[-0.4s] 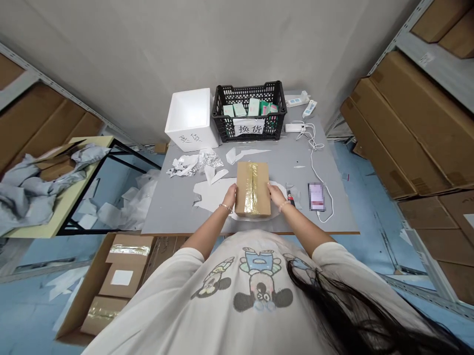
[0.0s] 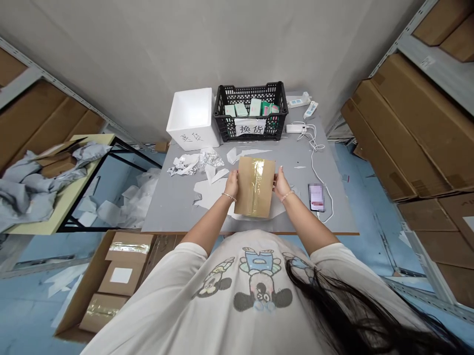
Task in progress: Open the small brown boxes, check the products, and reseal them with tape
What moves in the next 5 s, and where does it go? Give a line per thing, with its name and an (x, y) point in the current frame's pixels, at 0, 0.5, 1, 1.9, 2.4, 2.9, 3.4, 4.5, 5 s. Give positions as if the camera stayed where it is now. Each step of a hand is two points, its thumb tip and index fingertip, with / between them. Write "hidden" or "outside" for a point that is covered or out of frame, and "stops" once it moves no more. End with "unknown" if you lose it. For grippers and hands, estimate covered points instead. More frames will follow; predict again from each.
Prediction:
small taped brown cardboard box: (255, 186) (254, 184) (243, 196) (249, 194) stops
red and black utility knife: (290, 200) (290, 200) (290, 200) (290, 200) (289, 200) (293, 208) (295, 199) (299, 195) (294, 203)
left hand: (235, 170)/(241, 173) (238, 187)/(238, 186) (218, 198)/(225, 190) unknown
right hand: (281, 166)/(268, 175) (270, 189)/(271, 186) (264, 205)/(265, 200) (273, 202)/(273, 197) (290, 210)/(296, 206) (290, 208)/(289, 207) (283, 193)/(282, 199) (282, 193)/(286, 200) (281, 200)/(285, 207)

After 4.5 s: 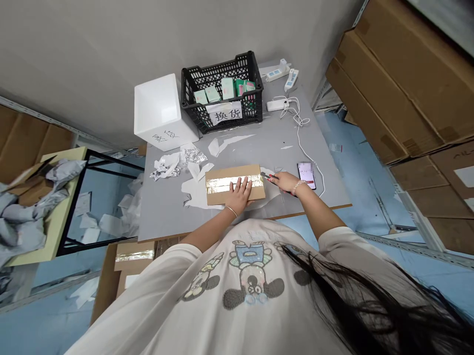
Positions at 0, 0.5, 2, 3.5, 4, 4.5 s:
red and black utility knife: (278, 181) (276, 191) (257, 173) hidden hidden hidden
left hand: (252, 199)/(251, 182) (253, 198)/(250, 180) (232, 195)/(229, 202) (232, 174)/(232, 159) stops
right hand: (267, 179)/(273, 185) (267, 186)/(272, 193) (255, 163)/(255, 171) (237, 168)/(239, 166) (233, 172)/(236, 168) (242, 188)/(243, 183)

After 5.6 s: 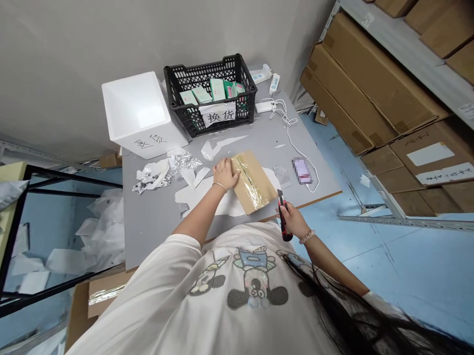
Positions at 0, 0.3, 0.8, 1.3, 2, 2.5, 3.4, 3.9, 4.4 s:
small taped brown cardboard box: (251, 182) (252, 180) (239, 190) stops
red and black utility knife: (284, 216) (284, 198) (276, 181) (280, 184) (284, 184) (282, 188) (299, 201) (282, 186) (284, 192)
left hand: (239, 172)/(231, 159) (228, 170)/(223, 170) (218, 199)/(204, 195) (255, 205)/(248, 184) (254, 205)/(248, 185) (254, 205)/(247, 185) (246, 195)/(240, 178) (237, 186)/(233, 171) (224, 218)/(223, 207)
right hand: (280, 206)/(278, 209) (281, 186)/(278, 191) (273, 171)/(272, 174) (269, 177)/(273, 184) (271, 183)/(280, 188) (275, 187)/(282, 193) (294, 190)/(292, 197) (280, 193)/(284, 189) (263, 206)/(262, 193)

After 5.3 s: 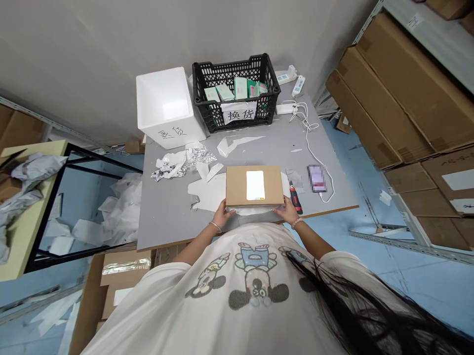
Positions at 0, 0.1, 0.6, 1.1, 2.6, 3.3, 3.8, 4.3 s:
red and black utility knife: (295, 198) (295, 198) (294, 195) (293, 193) (294, 180) (299, 185) (299, 191) (291, 199)
left hand: (234, 210)/(229, 198) (233, 208)/(229, 198) (229, 188)/(227, 196) (230, 187)/(225, 193) unknown
right hand: (272, 208)/(278, 196) (272, 206)/(276, 197) (279, 185)/(281, 183) (293, 197)/(298, 192) (287, 174)/(287, 182) (290, 183)/(296, 191) (296, 192)/(301, 198) (282, 189)/(280, 198)

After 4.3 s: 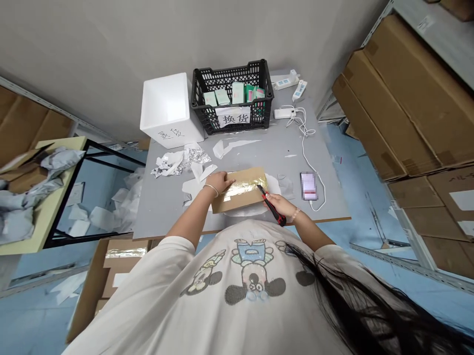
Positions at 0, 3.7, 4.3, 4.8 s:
small taped brown cardboard box: (239, 189) (251, 177) stops
red and black utility knife: (271, 205) hidden (267, 203) (278, 216)
left hand: (234, 179)/(226, 178) (241, 175)/(237, 160) (241, 175)/(236, 161) (236, 165)/(230, 155)
right hand: (264, 194)/(263, 203) (242, 176)/(246, 170) (271, 207)/(267, 204) (276, 205)/(272, 207)

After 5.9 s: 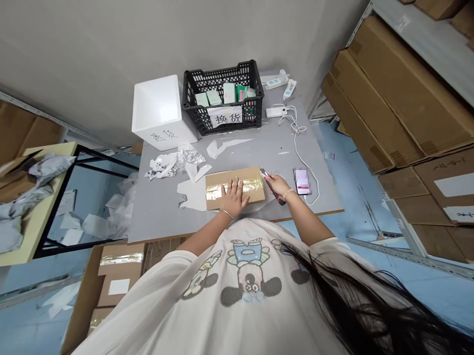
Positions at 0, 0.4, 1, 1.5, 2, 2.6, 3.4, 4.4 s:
red and black utility knife: (273, 186) (275, 186) (279, 193) (281, 196) (279, 198) (269, 187) (269, 199) (269, 199)
left hand: (248, 197)/(242, 181) (246, 197)/(242, 181) (248, 198)/(244, 182) (248, 197)/(243, 181) (247, 198)/(243, 182) (248, 197)/(244, 181) (234, 187)/(232, 170) (230, 158)/(228, 154)
right hand: (266, 177)/(266, 183) (267, 183)/(270, 188) (270, 189)/(273, 194) (273, 193)/(276, 198) (274, 198)/(278, 204) (266, 193)/(270, 190) (237, 206)/(236, 190) (237, 208)/(238, 193)

